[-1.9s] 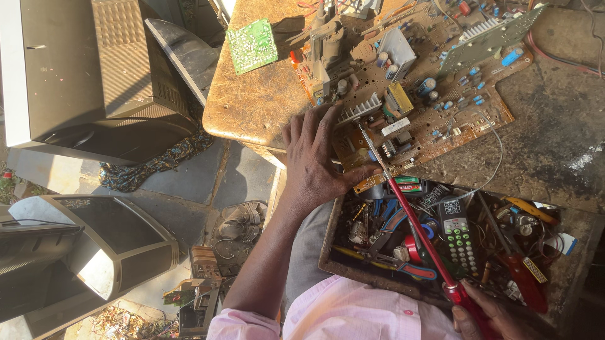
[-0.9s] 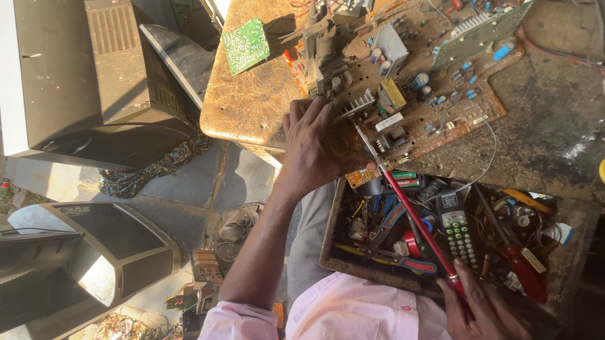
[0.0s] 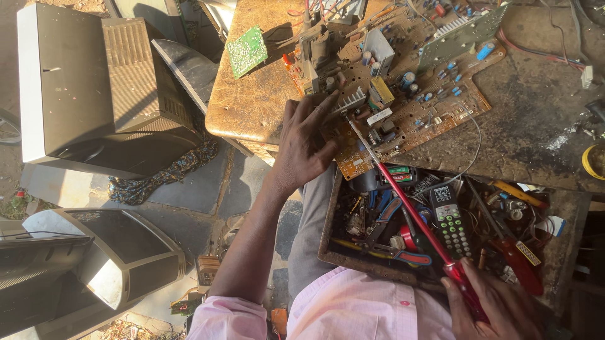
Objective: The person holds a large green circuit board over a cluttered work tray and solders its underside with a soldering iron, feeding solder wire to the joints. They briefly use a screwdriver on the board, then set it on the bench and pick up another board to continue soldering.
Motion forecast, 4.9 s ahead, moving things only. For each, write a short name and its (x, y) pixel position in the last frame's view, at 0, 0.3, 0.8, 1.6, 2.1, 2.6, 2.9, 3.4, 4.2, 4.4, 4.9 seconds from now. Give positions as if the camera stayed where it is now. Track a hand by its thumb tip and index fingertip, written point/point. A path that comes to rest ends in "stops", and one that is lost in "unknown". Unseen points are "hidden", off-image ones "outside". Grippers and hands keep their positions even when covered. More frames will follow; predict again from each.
long red screwdriver: (423, 227) (420, 227) (418, 227) (420, 226) (422, 227) (418, 228) (418, 229) (418, 228) (420, 227) (430, 225) (444, 268)
large brown and green circuit board: (389, 80) (391, 78) (391, 82) (388, 81) (388, 80) (386, 79) (388, 80) (388, 79) (388, 79) (389, 78) (389, 94)
left hand: (332, 143)/(332, 89) (335, 121)/(347, 96) (334, 112)/(370, 104) (332, 114)/(351, 108) (330, 114)/(347, 107) (329, 114)/(348, 106) (330, 116)/(362, 108) (330, 112)/(362, 105) (330, 113)/(356, 104) (346, 118)/(366, 107) (456, 111)/(475, 114)
right hand: (448, 282)/(463, 261) (444, 280)/(458, 257) (444, 280)/(459, 253) (443, 281)/(472, 248) (445, 281)/(464, 250) (443, 284)/(458, 252) (445, 283)/(457, 252) (441, 282)/(455, 248) (440, 279)/(460, 250) (470, 296)/(486, 273) (494, 319)/(500, 293)

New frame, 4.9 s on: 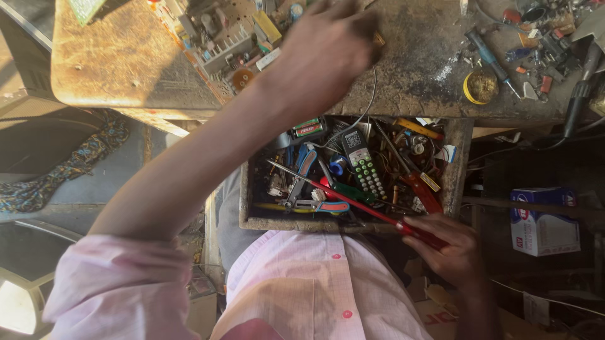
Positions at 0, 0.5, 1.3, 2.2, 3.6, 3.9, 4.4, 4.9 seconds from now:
long red screwdriver: (364, 208) (352, 199) (360, 198) (355, 200) (353, 197) (353, 197) (353, 194) (342, 206)
large brown and green circuit board: (265, 33) (265, 33) (279, 16) (282, 20) (281, 20) (280, 19) (279, 16) outside
left hand: (351, 47)/(368, 48) (415, 2)/outside (235, 73)/(252, 45) (238, 81)/(225, 75) (228, 72)/(251, 48) (228, 77)/(240, 56) (231, 68)/(249, 39) (253, 2)/outside
right hand: (407, 241)/(410, 218) (394, 219)/(403, 200) (407, 217)/(416, 194) (401, 217)/(414, 196) (397, 211)/(409, 191) (397, 210)/(410, 191) (395, 202)/(411, 184) (356, 110)/(440, 49)

